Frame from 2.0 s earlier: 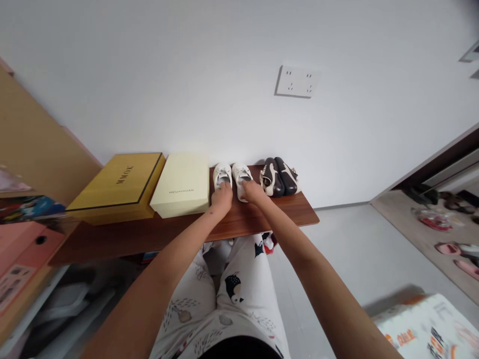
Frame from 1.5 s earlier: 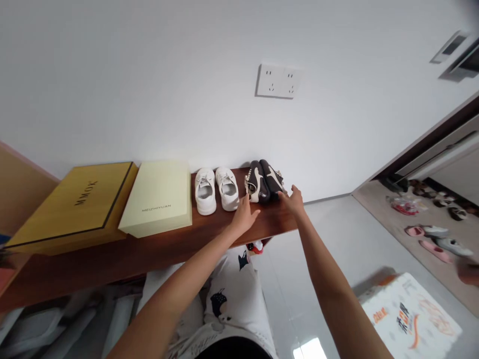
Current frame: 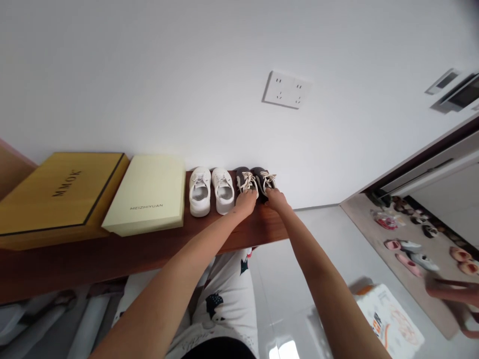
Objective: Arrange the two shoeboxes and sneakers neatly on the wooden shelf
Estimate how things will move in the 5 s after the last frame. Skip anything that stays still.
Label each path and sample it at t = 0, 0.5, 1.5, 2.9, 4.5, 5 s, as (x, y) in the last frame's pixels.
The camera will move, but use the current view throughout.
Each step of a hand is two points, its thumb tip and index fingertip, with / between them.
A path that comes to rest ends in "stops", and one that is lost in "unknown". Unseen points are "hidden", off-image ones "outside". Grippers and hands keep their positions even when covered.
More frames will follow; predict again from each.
yellow shoebox: (64, 195) (64, 195) outside (73, 201) stops
cream shoebox: (148, 193) (148, 193) (148, 193) (156, 200) (155, 195) (155, 195)
left hand: (253, 205)/(257, 197) (189, 255)/(192, 258) (14, 225)/outside (109, 264)/(101, 253) (209, 206)/(202, 192) (262, 196)/(259, 191)
right hand: (268, 204)/(266, 193) (239, 267)/(243, 249) (181, 301)/(175, 300) (137, 245)/(137, 243) (236, 207)/(241, 201) (266, 192)/(273, 188)

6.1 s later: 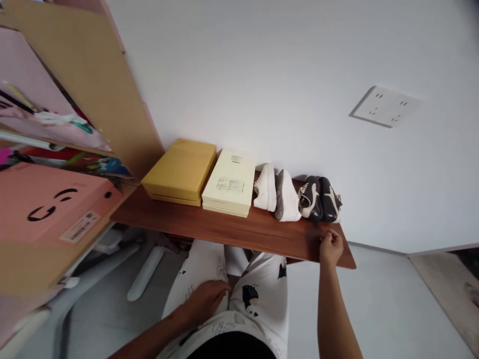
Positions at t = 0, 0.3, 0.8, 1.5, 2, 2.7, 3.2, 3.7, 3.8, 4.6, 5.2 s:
left hand: (228, 293)/(236, 295) (231, 289)/(239, 287) (216, 214)/(207, 199) (199, 228)/(199, 218) (142, 190)/(143, 189) (151, 168)/(157, 174) (144, 172)/(160, 174) (128, 168)/(143, 175) (130, 169)/(141, 175) (130, 161)/(146, 166) (162, 188)/(166, 188)
right hand: (329, 233)/(329, 231) (325, 240)/(326, 237) (241, 202)/(248, 195) (224, 233)/(230, 219) (180, 199)/(197, 188) (190, 178)/(209, 182) (192, 182)/(203, 183) (189, 184)/(198, 182) (187, 184)/(199, 180) unknown

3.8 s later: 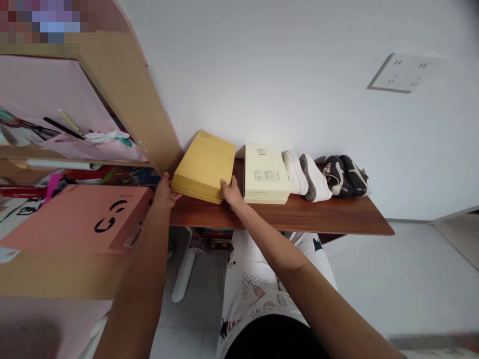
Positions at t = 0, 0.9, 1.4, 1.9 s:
yellow shoebox: (204, 167) (205, 167) (215, 165) (205, 169)
left hand: (168, 174)/(177, 178) (174, 164)/(184, 167) (199, 186)/(201, 186) (176, 179)/(177, 177)

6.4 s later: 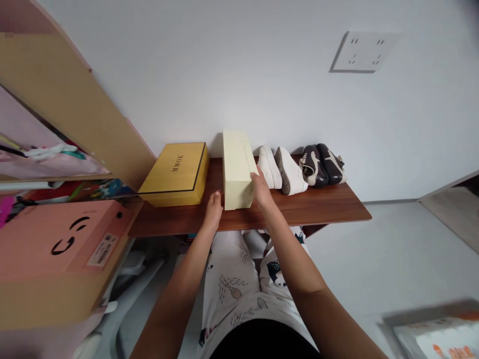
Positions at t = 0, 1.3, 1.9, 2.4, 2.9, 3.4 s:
cream shoebox: (239, 170) (232, 174) (230, 171) stops
left hand: (217, 192)/(220, 191) (211, 189)/(214, 189) (211, 184)/(213, 185) (215, 202)/(214, 199) (279, 188)/(262, 178) unknown
right hand: (256, 173)/(260, 163) (251, 188)/(247, 187) (249, 183)/(245, 183) (279, 193)/(276, 189) (298, 190)/(304, 182) (295, 188)/(296, 182)

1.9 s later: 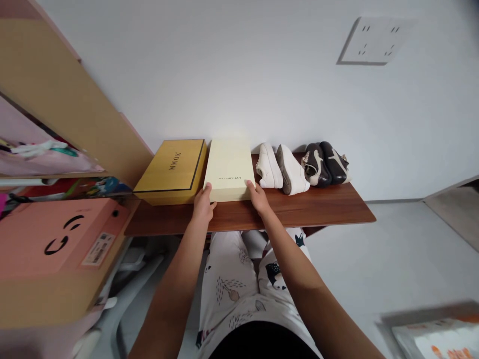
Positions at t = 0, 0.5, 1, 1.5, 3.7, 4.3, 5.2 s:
left hand: (209, 183)/(211, 184) (213, 202)/(212, 198) (280, 188)/(262, 177) unknown
right hand: (249, 183)/(244, 182) (280, 193)/(277, 189) (300, 190)/(306, 182) (297, 189)/(297, 182) (336, 174)/(340, 172) (338, 183)/(340, 175) (348, 199)/(351, 190)

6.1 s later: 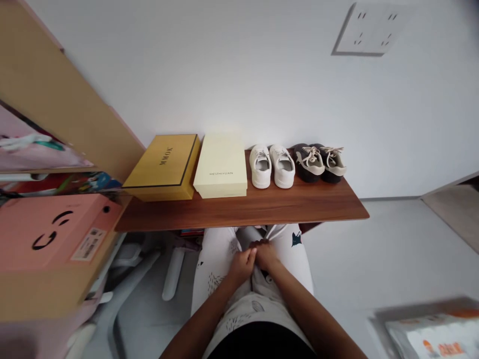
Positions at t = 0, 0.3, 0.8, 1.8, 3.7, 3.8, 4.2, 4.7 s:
yellow shoebox: (164, 166) (164, 166) (164, 166) (164, 166) (164, 166) (164, 166) (165, 167) (147, 155)
left hand: (253, 249)/(251, 263) (214, 192)/(217, 199) (224, 175)/(209, 178) (273, 177)/(269, 170) (290, 206)/(285, 200) (250, 211)/(247, 209) (148, 184)/(148, 191) (164, 184)/(153, 182)
right hand: (253, 255)/(252, 254) (250, 257)/(250, 255) (250, 256)/(250, 255) (281, 176)/(292, 167) (349, 174)/(348, 179) (350, 177)/(350, 180) (297, 228)/(296, 223) (255, 248)/(255, 251)

